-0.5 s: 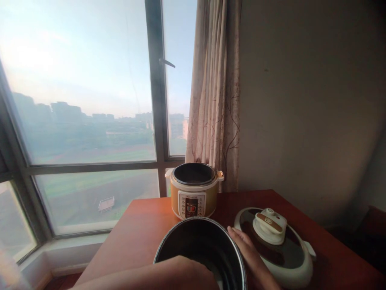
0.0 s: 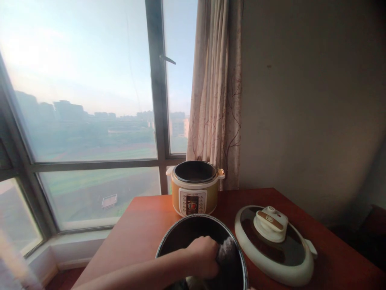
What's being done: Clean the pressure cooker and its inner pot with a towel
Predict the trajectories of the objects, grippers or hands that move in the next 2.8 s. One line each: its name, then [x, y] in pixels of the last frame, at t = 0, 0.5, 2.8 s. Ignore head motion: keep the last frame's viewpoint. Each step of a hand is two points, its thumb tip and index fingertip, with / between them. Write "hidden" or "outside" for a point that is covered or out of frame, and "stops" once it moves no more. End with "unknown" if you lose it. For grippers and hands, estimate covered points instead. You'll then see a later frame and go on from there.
gray towel: [224, 253] [227, 269] [224, 247]
left hand: [212, 272]/[214, 265] outside/[209, 286] [211, 266]/[216, 261]

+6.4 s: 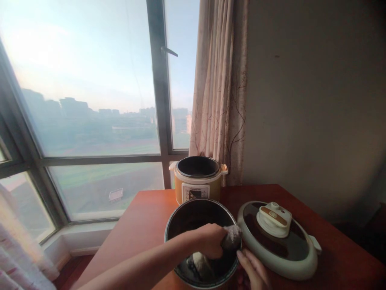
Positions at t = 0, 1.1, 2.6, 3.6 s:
gray towel: [229, 239] [209, 236] [210, 245] [205, 241]
left hand: [217, 257]/[223, 252] [209, 238]/[212, 233] [204, 230]/[207, 231] [204, 266]/[196, 266]

